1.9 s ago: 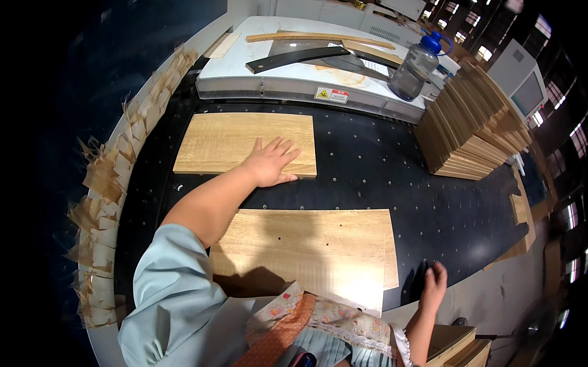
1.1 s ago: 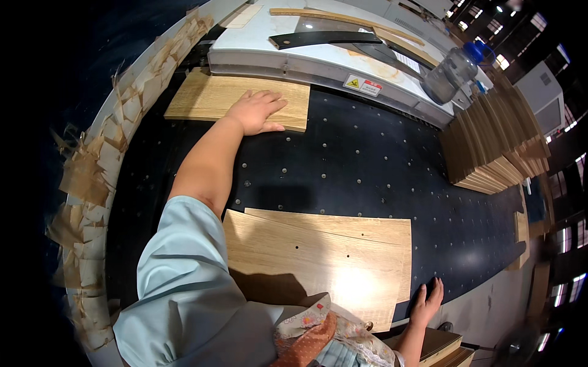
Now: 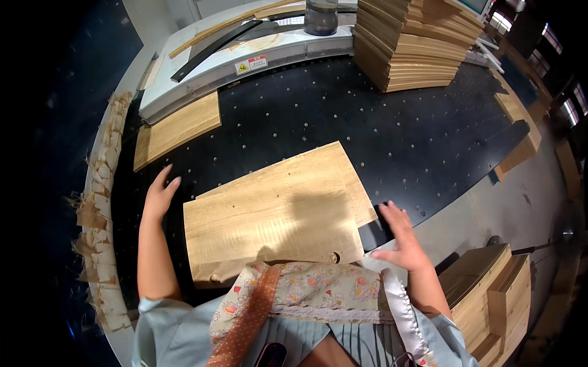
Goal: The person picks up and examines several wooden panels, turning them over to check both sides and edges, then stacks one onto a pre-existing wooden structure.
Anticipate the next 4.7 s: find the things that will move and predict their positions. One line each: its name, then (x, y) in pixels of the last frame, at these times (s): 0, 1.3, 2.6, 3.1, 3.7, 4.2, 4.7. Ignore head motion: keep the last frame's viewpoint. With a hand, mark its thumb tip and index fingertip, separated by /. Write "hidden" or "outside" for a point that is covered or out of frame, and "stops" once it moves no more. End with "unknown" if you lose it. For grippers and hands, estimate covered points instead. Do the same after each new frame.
light oak wooden panel: outside outside (397, 22) (307, 124) (307, 137) (296, 157) (299, 155)
pair of drilled oak panels: (274, 223) (280, 205) (280, 239) stops
left hand: (179, 182)/(172, 166) (227, 289)/(210, 249) (204, 265)/(180, 248) (235, 200)/(240, 167) (208, 183)/(219, 159) (200, 192)/(215, 171) (209, 189)/(223, 173)
right hand: (373, 253)/(384, 209) (364, 220)/(355, 204) (441, 36)/(426, 26) (388, 134)/(353, 113) (364, 166)/(342, 146) (334, 191)/(319, 173) (333, 189)/(322, 173)

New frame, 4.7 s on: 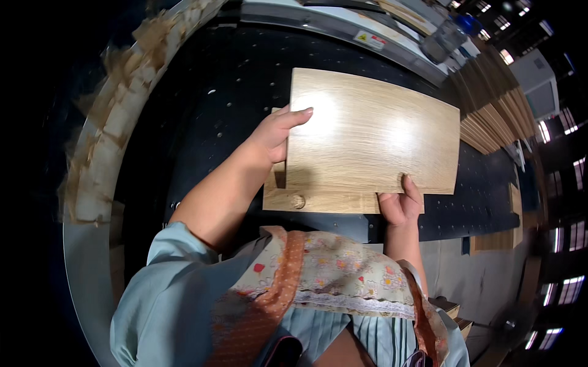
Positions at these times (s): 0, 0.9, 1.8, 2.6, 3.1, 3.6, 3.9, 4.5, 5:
light oak wooden panel: (377, 135) (391, 138) (395, 140) (426, 128) (387, 81) (397, 81) (414, 87) (411, 105) (409, 108)
left hand: (311, 110)/(321, 106) (285, 114)/(300, 104) (267, 79)/(280, 61) (311, 130)/(332, 117) (263, 81)/(289, 79) (244, 80)/(275, 74) unknown
right hand: (407, 177)/(399, 160) (386, 178)/(373, 163) (399, 178)/(389, 158) (448, 198)/(445, 148) (405, 140)/(399, 116) (392, 151)/(382, 132) (392, 156)/(382, 133) (398, 153)/(387, 127) (403, 150)/(393, 129)

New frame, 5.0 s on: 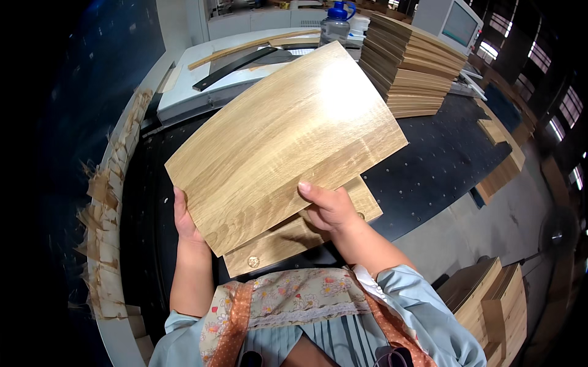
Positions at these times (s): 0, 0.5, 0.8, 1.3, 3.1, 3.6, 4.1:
light oak wooden panel: (287, 147) (279, 138) (276, 140) (272, 144) (251, 148) (282, 132) (268, 151)
left hand: (181, 186)/(207, 169) (179, 186)/(207, 169) (177, 188)/(205, 170) (179, 189)/(205, 172) (235, 199)/(236, 177) (177, 180)/(193, 161) (221, 202)/(224, 168)
right hand: (301, 184)/(292, 168) (426, 123)/(406, 115) (384, 132)/(388, 106) (402, 127)/(384, 137) (302, 176)/(281, 160) (335, 163)/(312, 146) (340, 167)/(317, 155)

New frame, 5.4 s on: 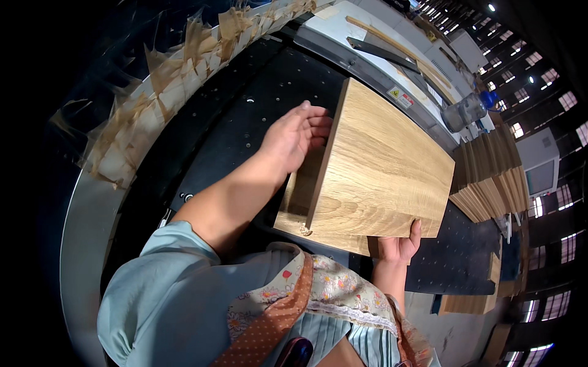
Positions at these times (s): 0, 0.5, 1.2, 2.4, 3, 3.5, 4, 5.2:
light oak wooden panel: hidden hidden hidden hidden (392, 117) (392, 117) (385, 120) (325, 202)
light oak wooden panel: (386, 167) (397, 172) (393, 184) (432, 202) (426, 195) (446, 222) (448, 232) (384, 123)
left hand: (305, 100)/(324, 111) (351, 168)/(363, 149) (316, 104)/(344, 111) (411, 90)/(410, 55) (337, 131)/(350, 135) (335, 117)/(342, 107) (343, 113)/(346, 110) (273, 249)/(279, 241)
right hand: (419, 222)/(410, 201) (421, 227)/(416, 206) (410, 236)/(413, 208) (396, 237)/(395, 225) (400, 232)/(399, 212) (435, 272)/(436, 257) (434, 283)/(438, 271) (392, 131)/(382, 130)

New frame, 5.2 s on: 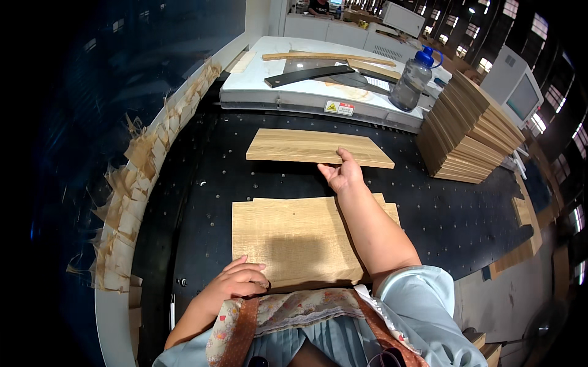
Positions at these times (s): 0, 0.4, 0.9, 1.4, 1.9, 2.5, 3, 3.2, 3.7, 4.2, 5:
light oak wooden panel: (299, 244) (315, 238) (315, 238) (315, 238) (315, 238) (315, 238) (315, 238) (315, 238) (335, 241) (402, 284) (375, 247)
light oak wooden panel: (320, 148) (308, 146) (304, 146) (260, 128) (247, 127) (249, 126) (252, 128) (266, 128) (228, 130) hidden hidden
pair of drilled oak panels: (390, 213) (390, 213) (390, 213) (390, 213) (390, 213) (390, 213) (390, 213) (390, 213) (330, 282) (374, 319) (390, 228)
left hand: (256, 302)/(261, 294) (271, 229)/(278, 214) (364, 186)/(375, 173) (301, 153)/(316, 151) (286, 149)/(296, 140) (280, 148)/(288, 136) (267, 145)/(274, 135) (247, 144)/(243, 134) (257, 224)/(257, 211) (354, 248)/(355, 229) (314, 240)/(306, 206)
right hand: (339, 147)/(334, 149) (426, 182)/(421, 178) (412, 264)/(424, 251) (416, 265)/(425, 253) (415, 266)/(425, 254) (415, 266)/(424, 254) (412, 258)/(421, 249) (415, 255)/(420, 247) (397, 270)/(402, 256) (451, 308)/(442, 294) (424, 276)/(430, 248)

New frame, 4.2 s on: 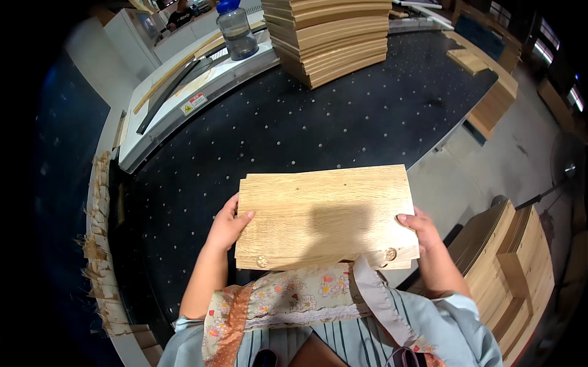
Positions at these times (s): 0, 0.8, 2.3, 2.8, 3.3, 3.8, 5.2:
light oak wooden panel: (325, 217) (273, 197) (487, 333) (505, 334) (511, 330) stops
pair of drilled oak panels: (325, 264) (269, 173) hidden (494, 328) (504, 324) stops
left hand: (253, 211)/(249, 193) (210, 228)/(202, 203) (504, 293)/(501, 295) (513, 302)/(511, 301) (516, 311)/(510, 309) (517, 313)/(511, 311) (509, 299)/(498, 309)
right hand: (402, 215)/(387, 201) (338, 197)/(338, 161) (456, 366)/(451, 366) (481, 365)/outside (492, 358)/(482, 361) (493, 357)/(486, 360) (444, 319)/(441, 322)

